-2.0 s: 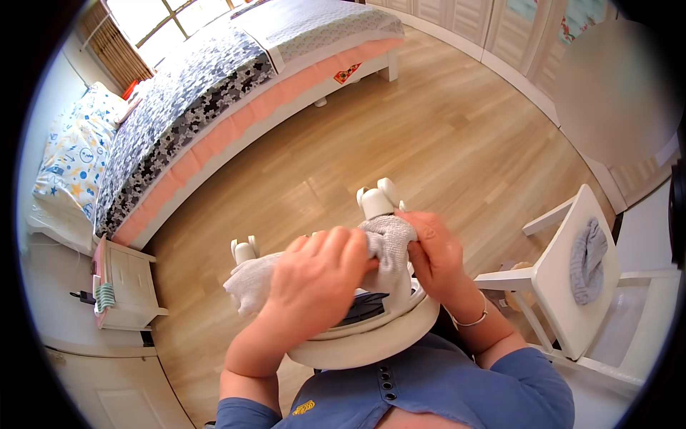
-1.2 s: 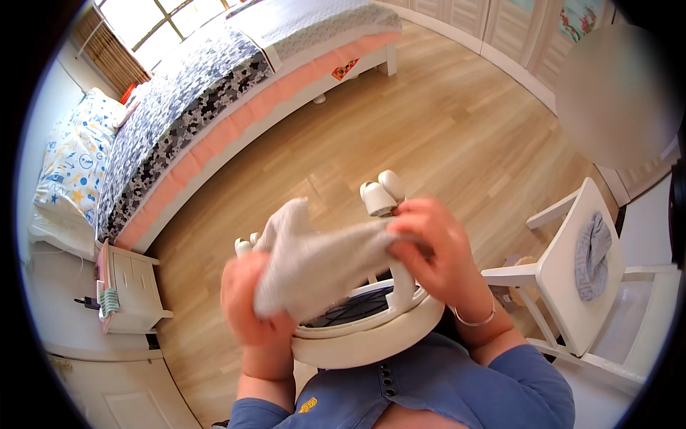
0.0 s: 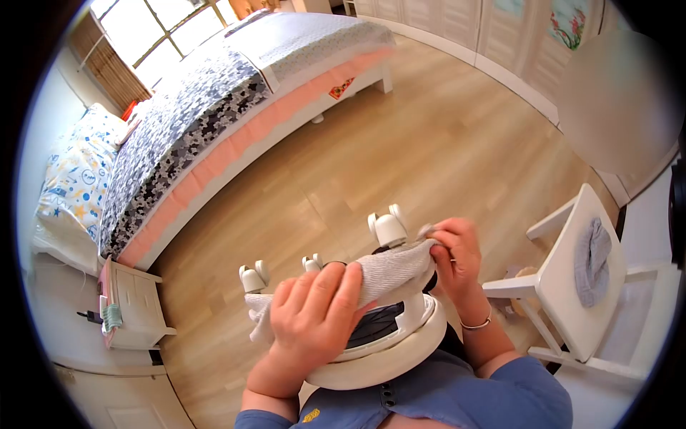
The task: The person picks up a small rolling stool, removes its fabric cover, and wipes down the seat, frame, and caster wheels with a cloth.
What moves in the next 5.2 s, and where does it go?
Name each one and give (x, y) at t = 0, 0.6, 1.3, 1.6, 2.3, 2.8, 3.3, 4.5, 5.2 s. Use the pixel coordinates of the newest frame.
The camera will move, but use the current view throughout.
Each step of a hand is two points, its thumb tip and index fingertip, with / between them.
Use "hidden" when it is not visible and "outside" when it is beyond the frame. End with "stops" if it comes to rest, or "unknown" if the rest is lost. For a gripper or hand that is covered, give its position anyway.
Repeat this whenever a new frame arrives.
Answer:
small white rolling stool: (359, 311) (338, 315) (301, 315) (315, 311) (302, 321) (302, 332) (333, 319) (318, 324) (335, 321)
light gray wiping cloth: (370, 279) (325, 277) (289, 276) (315, 276) (268, 299) (298, 296) (327, 285) (325, 289) (314, 285)
left hand: (365, 297)/(350, 267) (303, 279)/(284, 266) (297, 283)/(269, 254) (305, 294)/(286, 266) (316, 296)/(300, 271) (298, 301)/(277, 296) (317, 298)/(293, 293) (301, 313)/(283, 300) (346, 289)/(311, 287)
right hand: (431, 245)/(439, 233) (363, 275)/(367, 250) (321, 274)/(306, 253) (376, 252)/(366, 239) (352, 269)/(336, 255) (341, 280)/(335, 265) (436, 249)/(429, 241) (398, 256)/(393, 252) (414, 244)/(412, 237)

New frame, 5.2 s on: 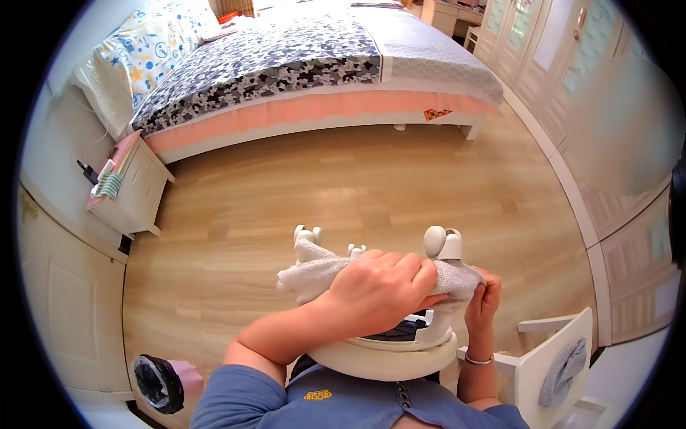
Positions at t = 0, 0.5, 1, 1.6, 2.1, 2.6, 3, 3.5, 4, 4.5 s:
small white rolling stool: (388, 316) (402, 311) (386, 309) (402, 308) (399, 307) (403, 305) (421, 305) (432, 306) stops
light gray wiping cloth: (386, 277) (424, 275) (384, 281) (412, 282) (393, 275) (394, 298) (415, 291) (426, 304) (441, 308) (450, 317)
left hand: (438, 295)/(414, 280) (407, 281)/(392, 261) (384, 295)/(396, 260) (384, 292)/(393, 266) (373, 288)/(381, 260) (364, 292)/(370, 268) (375, 283)/(372, 264) (390, 302)/(395, 274) (409, 307)/(415, 278) (423, 316)/(434, 273)
right hand: (475, 283)/(474, 277) (466, 286)/(479, 267) (416, 282)/(418, 267) (452, 287)/(461, 266) (410, 296)/(415, 268) (426, 327)/(433, 305) (451, 307)/(468, 289) (464, 322)/(479, 306) (483, 312)/(492, 305) (492, 348)/(492, 341)

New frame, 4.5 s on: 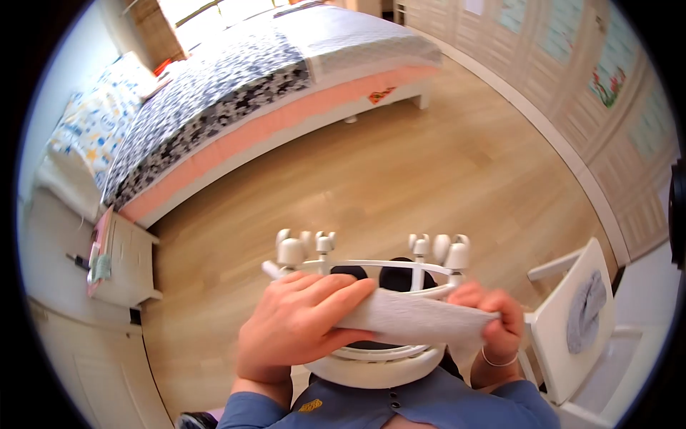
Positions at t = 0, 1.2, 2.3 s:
light gray wiping cloth: (402, 317) (449, 259) (432, 308)
left hand: (371, 324)/(365, 279) (354, 320)/(326, 297) (427, 348)/(384, 335)
right hand: (463, 338)/(465, 328) (483, 271)/(472, 256) (441, 322)/(432, 295)

